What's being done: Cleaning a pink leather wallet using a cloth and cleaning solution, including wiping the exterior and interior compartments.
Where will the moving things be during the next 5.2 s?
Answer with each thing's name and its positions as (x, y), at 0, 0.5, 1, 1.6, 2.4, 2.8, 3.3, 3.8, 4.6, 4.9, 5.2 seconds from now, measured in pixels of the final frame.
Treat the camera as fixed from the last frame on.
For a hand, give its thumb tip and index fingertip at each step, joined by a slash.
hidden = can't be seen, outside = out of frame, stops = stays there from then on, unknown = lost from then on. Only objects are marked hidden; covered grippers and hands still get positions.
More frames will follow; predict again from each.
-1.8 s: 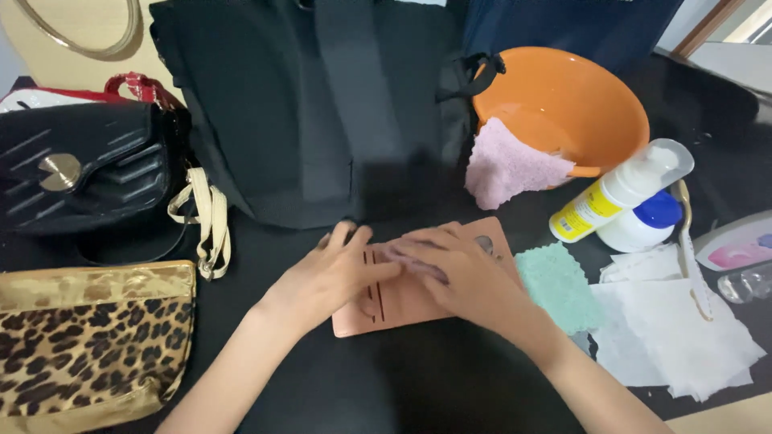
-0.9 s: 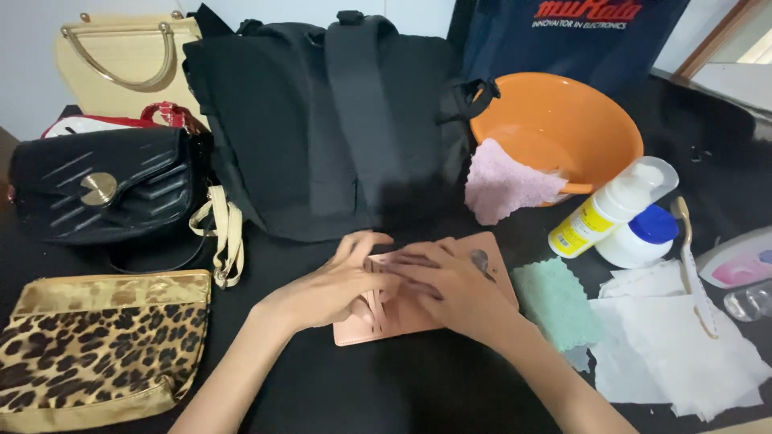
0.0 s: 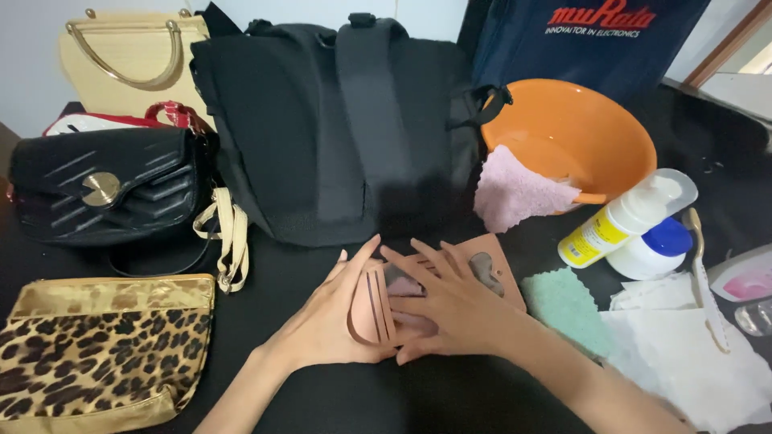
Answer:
pink leather trifold wallet: (434, 295) (426, 292) (423, 294) (419, 290) (419, 292) stops
small mauve-grey wiping cloth: (407, 292) (394, 267) (402, 305) (391, 270) (388, 292) (405, 293) (401, 259) (417, 330) (417, 351) (401, 298) (391, 267)
left hand: (394, 354)/(379, 236) (392, 352)/(374, 230) (389, 352)/(369, 229) (384, 351)/(370, 230) (383, 352)/(371, 232) (384, 356)/(377, 247) (389, 356)/(374, 260) stops
right hand: (398, 358)/(383, 309) (395, 294)/(378, 302) (420, 328)/(369, 326) (388, 315)/(373, 290) (370, 333)/(392, 346) (414, 315)/(373, 333) (389, 273)/(378, 267) (414, 359)/(392, 328) (401, 393)/(394, 337) (401, 327)/(389, 301) (387, 292)/(381, 277)

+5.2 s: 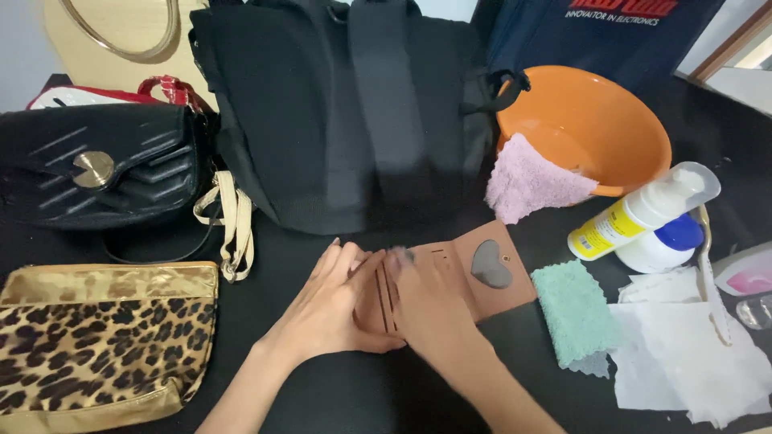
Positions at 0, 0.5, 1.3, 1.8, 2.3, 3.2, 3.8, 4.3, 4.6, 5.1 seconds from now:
small mauve-grey wiping cloth: (403, 257) (413, 288) (415, 301) (412, 302) (394, 255) (386, 255) (381, 257) (374, 338) (363, 252) (344, 323)
left hand: (401, 349)/(385, 250) (401, 350)/(392, 258) (397, 354)/(388, 258) (398, 352)/(373, 243) (385, 363)/(370, 243) (388, 357)/(368, 232) (367, 366)/(348, 219) (367, 370)/(346, 221) (359, 365)/(342, 219) (361, 367)/(351, 228)
right hand: (399, 282)/(392, 266) (421, 322)/(399, 309) (423, 329)/(405, 322) (415, 329)/(393, 306) (389, 281)/(384, 275) (386, 275)/(372, 262) (388, 259)/(370, 248) (400, 351)/(368, 350) (377, 263)/(356, 260) (359, 333)/(349, 348)

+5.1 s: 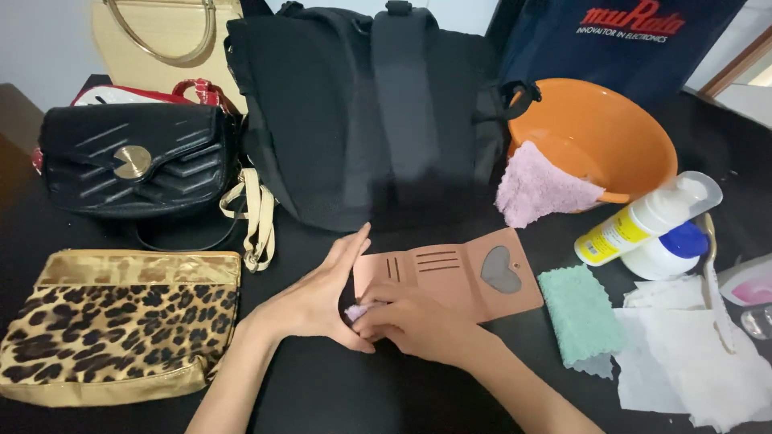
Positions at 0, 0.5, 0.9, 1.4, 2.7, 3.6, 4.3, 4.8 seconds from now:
pink leather trifold wallet: (444, 286) (442, 283) (444, 282) (443, 286) (450, 288) (452, 288) (410, 297) (410, 295)
small mauve-grey wiping cloth: (358, 313) (370, 257) (363, 295) (393, 343) (411, 247) (490, 326) (492, 278) (420, 259)
left hand: (374, 354)/(368, 224) (380, 363)/(366, 227) (380, 357)/(368, 228) (377, 360)/(372, 233) (375, 348)/(378, 262) (413, 351)/(398, 238) (397, 338)/(393, 273) (405, 336)/(412, 281)
right hand: (372, 324)/(362, 338) (376, 272)/(364, 268) (384, 310)/(360, 308) (402, 360)/(405, 371) (417, 259)/(397, 256) (478, 314)/(463, 297) (501, 272)/(484, 243) (422, 259)/(405, 247)

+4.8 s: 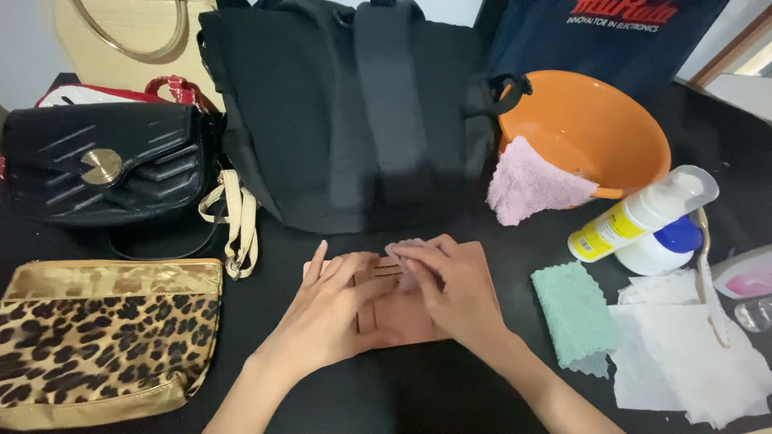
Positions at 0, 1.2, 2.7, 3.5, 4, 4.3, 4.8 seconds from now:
pink leather trifold wallet: (401, 299) (406, 300) (409, 292) (430, 306) stops
small mauve-grey wiping cloth: (409, 262) (388, 284) (455, 313) (421, 287) (417, 312) (421, 327) (418, 317)
left hand: (395, 341)/(402, 284) (366, 303)/(371, 293) (422, 362)/(356, 264) (407, 353)/(388, 235) (404, 357)/(387, 236) stops
right hand: (412, 262)/(393, 249) (390, 309)/(378, 293) (441, 307)/(422, 287) (402, 284)/(388, 277) (427, 311)/(390, 303) (411, 323)/(386, 318) (405, 316)/(387, 310)

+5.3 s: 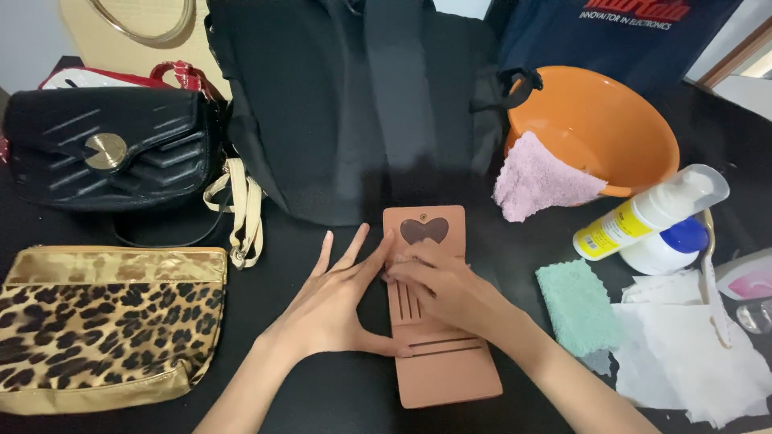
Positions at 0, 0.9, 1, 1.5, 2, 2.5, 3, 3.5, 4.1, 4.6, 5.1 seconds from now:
small mauve-grey wiping cloth: (407, 280) (432, 324) (432, 320) (429, 317) (418, 285) (421, 287) (434, 320) (426, 301) (420, 293) (428, 281) (438, 303)
right hand: (408, 277)/(391, 277) (404, 330)/(398, 327) (407, 323)/(398, 324) (410, 320)/(399, 320) (403, 283)/(398, 277) (402, 284)/(399, 284) (408, 324)/(402, 330) (405, 297)/(401, 305) (403, 287)/(403, 291) (406, 277)/(400, 274) (409, 313)/(403, 315)

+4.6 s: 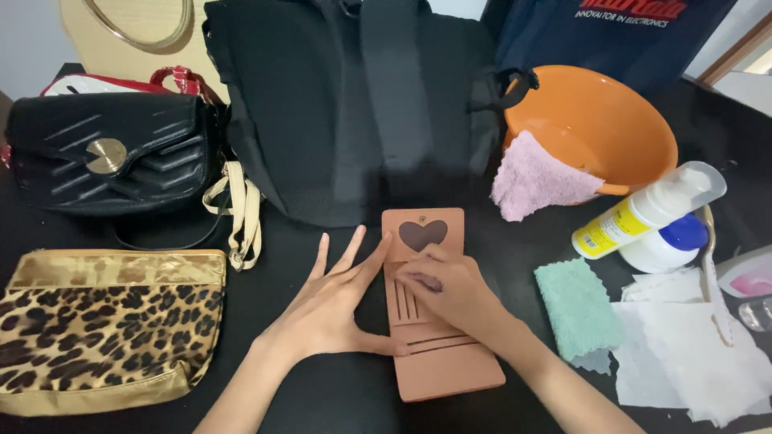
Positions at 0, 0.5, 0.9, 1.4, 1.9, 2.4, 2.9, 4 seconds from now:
small mauve-grey wiping cloth: (426, 282) (436, 303) (432, 299) (422, 286) (418, 287) (416, 285) (420, 285) (422, 284)
right hand: (404, 279)/(398, 276) (407, 314)/(401, 316) (410, 297)/(406, 297) (402, 281)/(397, 279) (402, 288)/(395, 277) (397, 280)/(394, 281) stops

